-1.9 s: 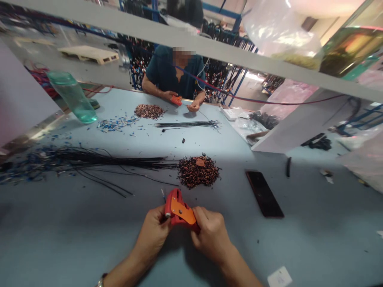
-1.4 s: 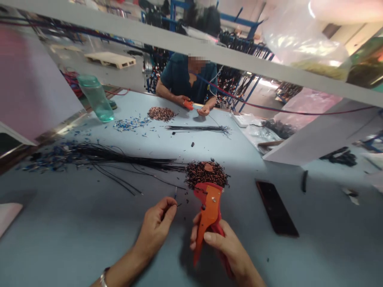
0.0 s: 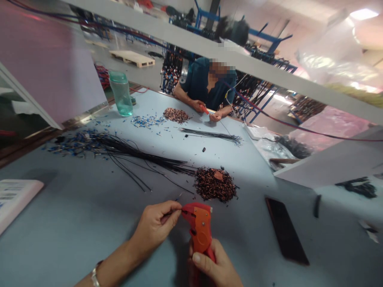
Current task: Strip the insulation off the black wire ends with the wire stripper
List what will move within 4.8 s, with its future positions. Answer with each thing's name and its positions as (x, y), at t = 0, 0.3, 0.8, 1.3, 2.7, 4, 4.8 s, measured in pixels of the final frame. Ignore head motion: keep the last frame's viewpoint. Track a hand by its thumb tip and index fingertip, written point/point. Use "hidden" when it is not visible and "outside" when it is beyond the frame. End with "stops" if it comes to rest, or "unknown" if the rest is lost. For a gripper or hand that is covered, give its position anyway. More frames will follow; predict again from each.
red and orange wire stripper: (202, 238) (201, 238) (202, 239) (205, 231) (195, 238) (226, 219) (215, 229)
thin black wire: (175, 200) (177, 200) (176, 200) (177, 198) (184, 202) (191, 206) (161, 206)
left hand: (179, 210)/(183, 215) (179, 212)/(183, 216) (180, 211)/(184, 217) (181, 207)/(183, 213) (195, 225)/(188, 227) (196, 219)/(200, 224) (160, 183)/(159, 183)
right hand: (194, 255)/(192, 253) (194, 253)/(194, 252) (191, 252)/(194, 257) (199, 251)/(193, 239) (201, 246)/(199, 222) (214, 229)/(212, 223) (211, 246)/(198, 233)

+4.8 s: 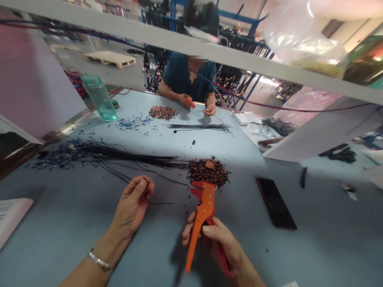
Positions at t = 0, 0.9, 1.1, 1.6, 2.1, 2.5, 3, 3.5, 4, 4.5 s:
red and orange wire stripper: (206, 214) (195, 233) (188, 243) (217, 209) (230, 209) (241, 209) (227, 214) (229, 211) (224, 208) (222, 206)
thin black wire: (153, 203) (152, 194) (152, 197) (158, 209) (152, 227) (162, 221) (163, 222) (163, 220) (161, 225) (164, 227)
left hand: (149, 181)/(148, 181) (140, 175)/(138, 177) (141, 176)/(139, 178) (158, 191)/(158, 197) (159, 200)/(161, 205) (166, 196)/(165, 203) (167, 196)/(166, 201) (162, 189)/(160, 202) (172, 200)/(169, 209) (180, 205)/(176, 208)
right hand: (202, 229)/(191, 221) (188, 241)/(179, 241) (184, 253)/(174, 257) (207, 226)/(202, 216) unknown

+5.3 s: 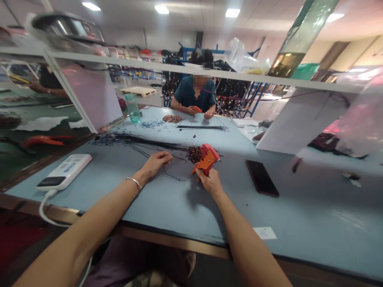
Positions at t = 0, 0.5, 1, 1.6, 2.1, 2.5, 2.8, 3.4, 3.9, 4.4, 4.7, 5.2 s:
red and orange wire stripper: (205, 163) (207, 163) (209, 166) (210, 164) (198, 164) (189, 164) (189, 166) (190, 168) (189, 167) (190, 169) (192, 172) (192, 172)
thin black wire: (165, 172) (164, 170) (165, 172) (171, 163) (172, 159) (175, 161) (175, 161) (176, 163) stops
left hand: (174, 156)/(172, 158) (173, 156)/(171, 161) (175, 159)/(173, 165) (178, 149)/(179, 155) (177, 149)/(177, 154) (179, 152)/(179, 156) (180, 153)/(180, 157) (180, 154)/(182, 158) stops

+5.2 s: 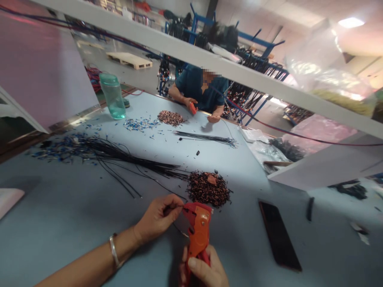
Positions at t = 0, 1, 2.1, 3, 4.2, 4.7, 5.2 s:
red and orange wire stripper: (199, 238) (200, 238) (199, 237) (202, 237) (212, 234) (215, 231) (184, 245)
thin black wire: (176, 226) (179, 192) (181, 198) (179, 201) (181, 197) (182, 208) (183, 204)
left hand: (182, 207)/(182, 213) (180, 197)/(187, 191) (187, 202)/(181, 214) (186, 204)/(184, 214) (173, 191)/(176, 204) (186, 201)/(187, 203) (186, 203)/(184, 204)
right hand: (191, 259)/(187, 255) (192, 256)/(188, 252) (192, 254)/(188, 254) (192, 250)/(190, 258) (199, 249)/(197, 257) (202, 251)/(198, 245) (182, 261)/(192, 230)

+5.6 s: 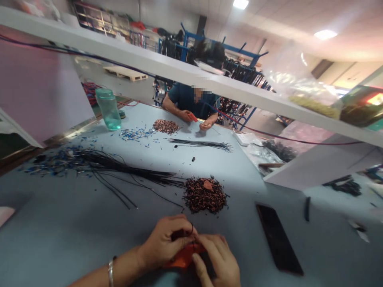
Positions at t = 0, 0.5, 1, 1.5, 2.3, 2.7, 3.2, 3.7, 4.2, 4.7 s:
red and orange wire stripper: (187, 255) (187, 255) (187, 255) (187, 255) (187, 255) (187, 255) (186, 259) (209, 236) (200, 240) (200, 243)
thin black wire: (192, 226) (190, 224) (189, 220) (179, 227) (174, 219) (166, 210) (154, 193) (157, 194) (160, 195) (162, 196)
left hand: (194, 235)/(194, 242) (195, 238)/(194, 239) (181, 216)/(187, 217) (197, 260)/(207, 253) (192, 246)/(198, 250) (183, 229)/(189, 232) (174, 206)/(177, 207) (177, 208)/(178, 213) (179, 212)/(181, 216) (180, 214)/(184, 218)
right hand: (199, 253)/(196, 238) (198, 250)/(193, 252) (210, 242)/(206, 243) (203, 252)/(197, 257) (200, 251)/(199, 257) (209, 243)/(206, 252) (198, 275)/(186, 246) (220, 256)/(202, 235) (206, 260)/(191, 241) (199, 264)/(188, 248)

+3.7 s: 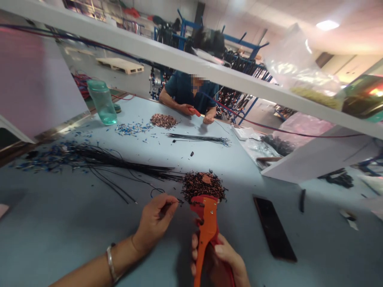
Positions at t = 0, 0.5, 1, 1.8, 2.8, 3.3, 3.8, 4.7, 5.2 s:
red and orange wire stripper: (208, 229) (199, 233) (199, 236) (202, 237) (201, 236) (201, 237) (201, 237) (197, 235) (204, 228)
thin black wire: (156, 189) (158, 190) (160, 191) (160, 191) (160, 191) (160, 191) (161, 193) (160, 200) (157, 197)
left hand: (176, 202)/(177, 208) (177, 206)/(180, 210) (179, 208)/(183, 212) (180, 209)/(183, 213) (179, 209)/(182, 213) (179, 210)/(183, 214) (179, 210)/(183, 213) (176, 210)/(184, 211) (176, 204)/(179, 209)
right hand: (219, 248)/(201, 228) (205, 252)/(190, 234) (197, 256)/(186, 240) (198, 253)/(192, 246) (198, 255)/(188, 246) (197, 254)/(190, 244) (197, 252)/(193, 246) (187, 247)/(190, 258) (200, 246)/(193, 232)

